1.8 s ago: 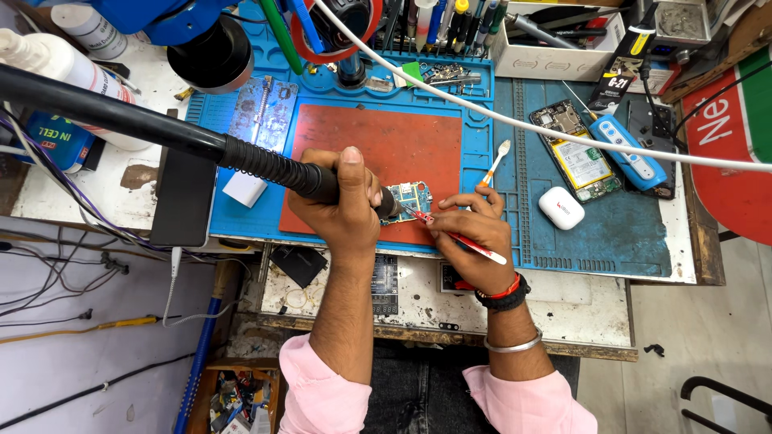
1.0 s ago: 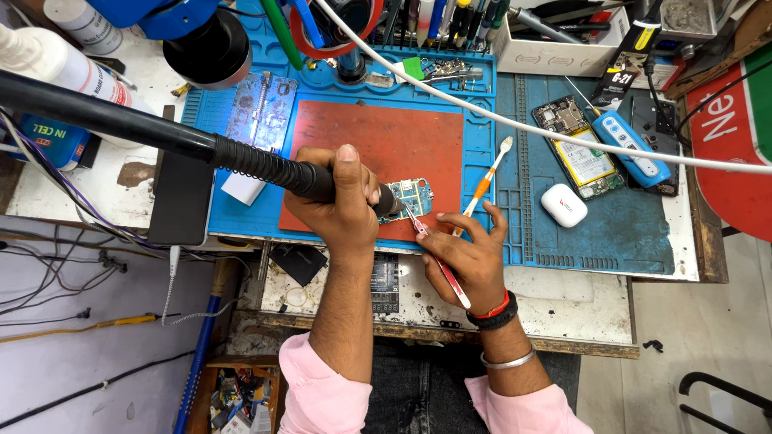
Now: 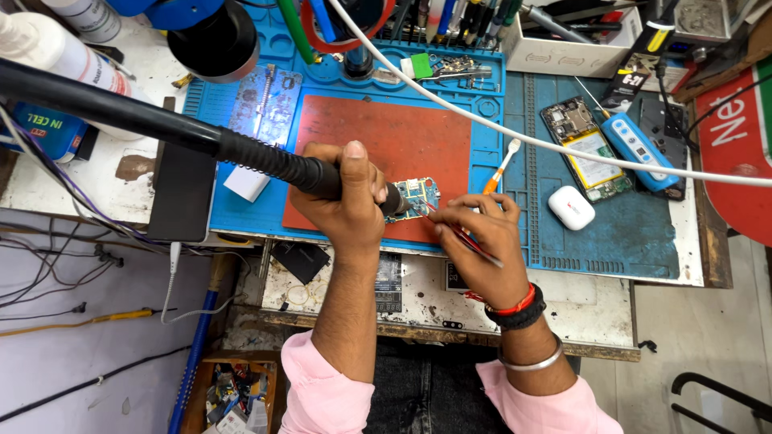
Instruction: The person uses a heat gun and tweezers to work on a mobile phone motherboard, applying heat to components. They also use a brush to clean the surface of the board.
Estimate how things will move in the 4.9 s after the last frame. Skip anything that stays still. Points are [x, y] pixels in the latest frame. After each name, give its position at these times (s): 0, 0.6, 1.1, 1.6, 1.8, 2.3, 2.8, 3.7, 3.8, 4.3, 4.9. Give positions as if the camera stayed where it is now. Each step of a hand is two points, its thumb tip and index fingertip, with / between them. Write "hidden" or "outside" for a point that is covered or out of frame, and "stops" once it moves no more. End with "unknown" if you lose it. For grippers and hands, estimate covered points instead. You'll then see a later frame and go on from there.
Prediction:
red tweezers: [463, 236] [436, 265] [466, 228] [449, 255] [440, 261] [486, 238] [453, 177] stops
green flux syringe: hidden hidden hidden hidden hidden hidden hidden outside outside [414, 14] [424, 150]
left hand: [357, 145]/[350, 168] [352, 145]/[345, 168] [349, 142]/[345, 166] [352, 144]/[347, 166] [353, 143]/[349, 167] [347, 144]/[343, 168] [338, 143]/[337, 169] stops
right hand: [439, 232]/[433, 219] [423, 255]/[419, 244] [441, 225]/[433, 211] [430, 242]/[428, 224] [427, 247]/[427, 237] [468, 231]/[478, 218] [480, 188]/[460, 155] outside outside [445, 12]/[447, 2] [455, 123]/[482, 98]

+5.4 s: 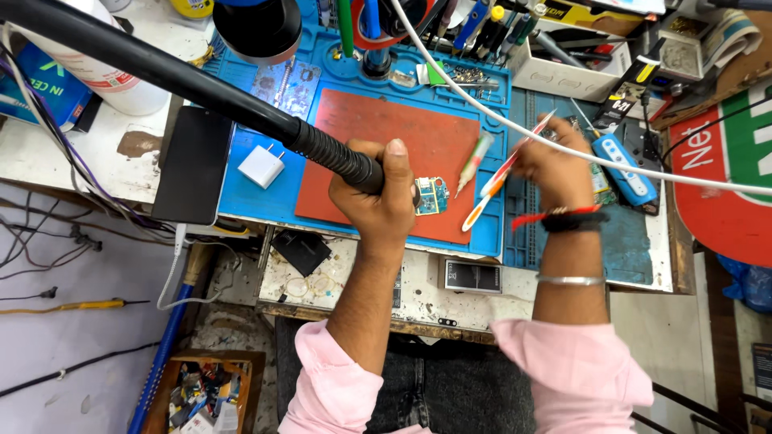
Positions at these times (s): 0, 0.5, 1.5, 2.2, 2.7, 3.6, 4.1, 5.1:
red tweezers: [519, 152] [530, 122] [531, 196] [546, 183] [556, 170] [554, 155] [554, 153] [517, 138]
green flux syringe: [474, 163] [490, 173] [458, 240] [463, 205] [476, 189] [476, 170] [472, 172] [479, 148]
right hand: [523, 149]/[542, 122] [536, 110]/[550, 93] [521, 200]/[527, 191] [580, 178]/[528, 194] [610, 175]/[544, 190] [593, 157]/[533, 186] [585, 153]/[530, 187] [528, 146]/[486, 126]

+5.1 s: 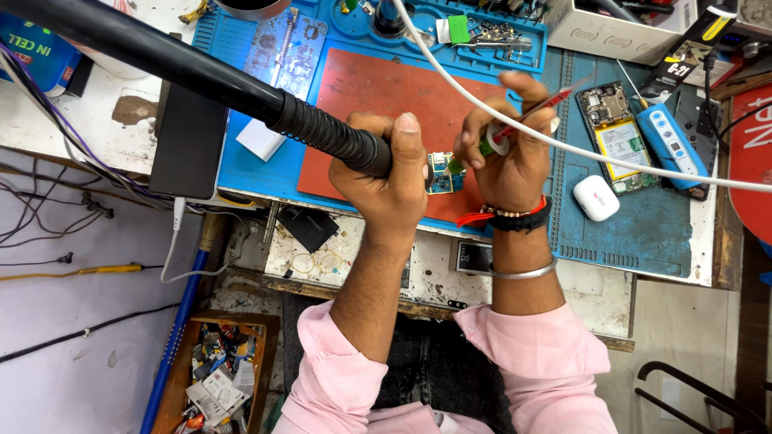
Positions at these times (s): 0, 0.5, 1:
red tweezers: [543, 108] [539, 98] [563, 96]
right hand: [556, 116]/[506, 89] [546, 108]/[485, 130] [579, 103]/[521, 119]

